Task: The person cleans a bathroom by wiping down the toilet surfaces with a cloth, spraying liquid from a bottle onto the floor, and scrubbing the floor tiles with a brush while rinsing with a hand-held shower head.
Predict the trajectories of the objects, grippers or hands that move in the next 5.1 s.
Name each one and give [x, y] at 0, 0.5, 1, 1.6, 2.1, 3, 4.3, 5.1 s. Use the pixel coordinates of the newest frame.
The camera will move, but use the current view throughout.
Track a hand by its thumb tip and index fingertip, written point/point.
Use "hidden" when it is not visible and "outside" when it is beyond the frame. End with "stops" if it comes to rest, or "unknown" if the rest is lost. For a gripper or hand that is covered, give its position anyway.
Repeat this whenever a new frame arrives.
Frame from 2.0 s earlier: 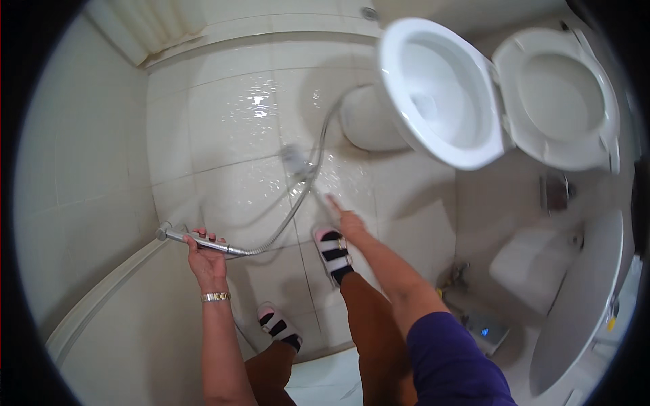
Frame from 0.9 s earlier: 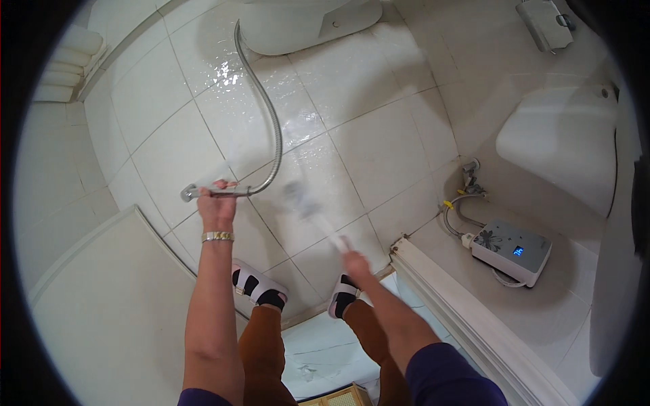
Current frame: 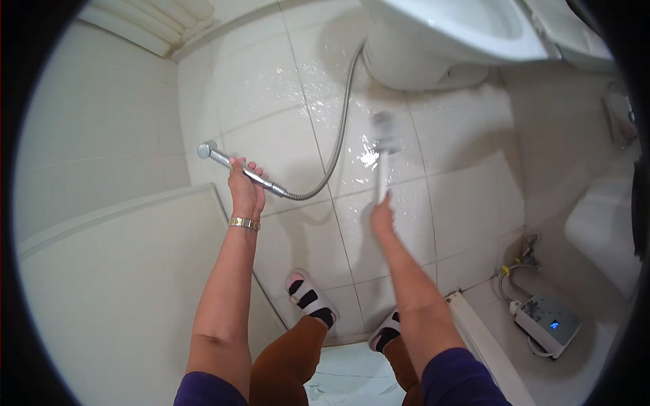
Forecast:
chrome hand-held sprayer: [236, 167] [157, 105] hidden [334, 102] [221, 188] [253, 241] [379, 191] [387, 207]
white long-handled toilet brush: [383, 165] [500, 284] [487, 298] [218, 259] [219, 210] [266, 272] [328, 296] [425, 211]
left hand: [231, 158]/[245, 159] [158, 105]/[177, 107] unknown
right hand: [381, 206]/[394, 192] [475, 336]/[478, 331] [454, 339]/[452, 341] [167, 243]/[163, 237] [196, 182]/[201, 181] [247, 220]/[248, 243] [324, 267]/[327, 281] [383, 207]/[401, 217]

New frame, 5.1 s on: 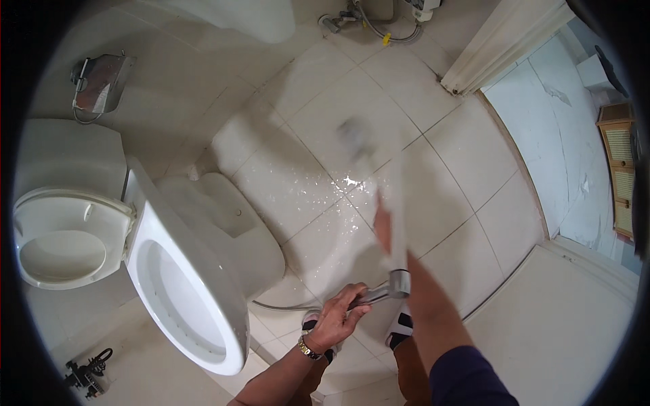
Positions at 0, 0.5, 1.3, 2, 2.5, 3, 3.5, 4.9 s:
chrome hand-held sprayer: [376, 294] [325, 277] [455, 245] [436, 208] [403, 225] [365, 275] [373, 393] [88, 350]
white long-handled toilet brush: [369, 171] [389, 167] [405, 301] [412, 308] [410, 298] [450, 329] [493, 346] outside
left hand: [368, 307]/[361, 289] [326, 292]/[319, 287] [448, 261]/[439, 241] [436, 222]/[423, 216] [397, 239]/[384, 233] [379, 302]/[355, 290] outside/[351, 395] [92, 360]/[100, 356]
right hand: [383, 218]/[385, 196] [386, 222]/[390, 196] [392, 348]/[406, 327] [408, 356]/[418, 332] [409, 349]/[420, 328] [446, 379]/[456, 358] [480, 386]/[492, 364] outside

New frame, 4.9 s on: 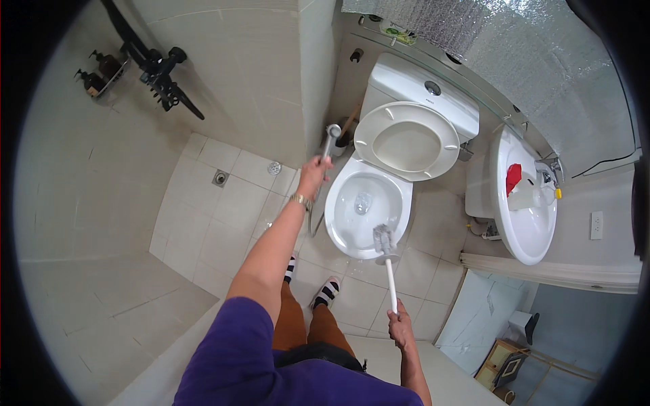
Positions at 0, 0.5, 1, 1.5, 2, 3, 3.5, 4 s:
chrome hand-held sprayer: [328, 147] [327, 114] [327, 100] [332, 124] [318, 231] [401, 232] [320, 229] [418, 199]
white long-handled toilet brush: [390, 274] [375, 260] [358, 244] [360, 244] [367, 272] [387, 332] [379, 340] [373, 343]
left hand: [334, 160]/[334, 165] [327, 122]/[328, 130] [329, 109]/[333, 116] [328, 134]/[327, 137] [310, 238]/[311, 226] [391, 236]/[386, 234] [312, 234]/[307, 229] [407, 204]/[400, 202]

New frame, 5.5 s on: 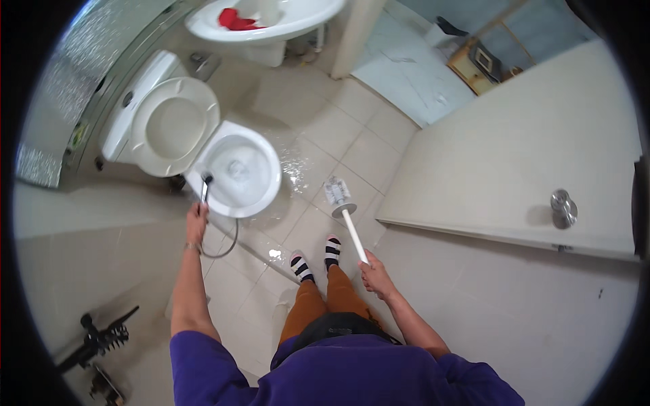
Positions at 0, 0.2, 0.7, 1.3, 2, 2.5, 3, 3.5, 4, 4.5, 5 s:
chrome hand-held sprayer: [204, 194] [256, 222] [339, 256] [385, 266] [384, 273] [367, 283] [342, 198] [313, 195] [223, 207] [178, 253] [169, 256]
white long-handled toilet brush: [350, 224] [363, 234] [400, 273] [434, 279] [449, 276] [435, 282] [404, 225] [371, 142] [263, 113] [173, 188] [162, 190]
left hand: [205, 197]/[207, 205] [261, 231]/[257, 224] [334, 260]/[331, 254] [383, 268]/[383, 261] [380, 276]/[380, 269] [363, 284]/[361, 278] [340, 208]/[335, 205] [315, 203]/[309, 202] [235, 219]/[226, 213] [183, 253]/[177, 256] [172, 254]/[165, 254]
right hand: [363, 262]/[365, 248] [371, 272]/[374, 261] [391, 296]/[395, 290] [429, 314]/[437, 306] [441, 312]/[449, 303] [433, 317]/[438, 307] [410, 263]/[411, 255] [387, 171]/[387, 169] [316, 136]/[305, 126] [186, 191]/[184, 183] [166, 192]/[165, 190]

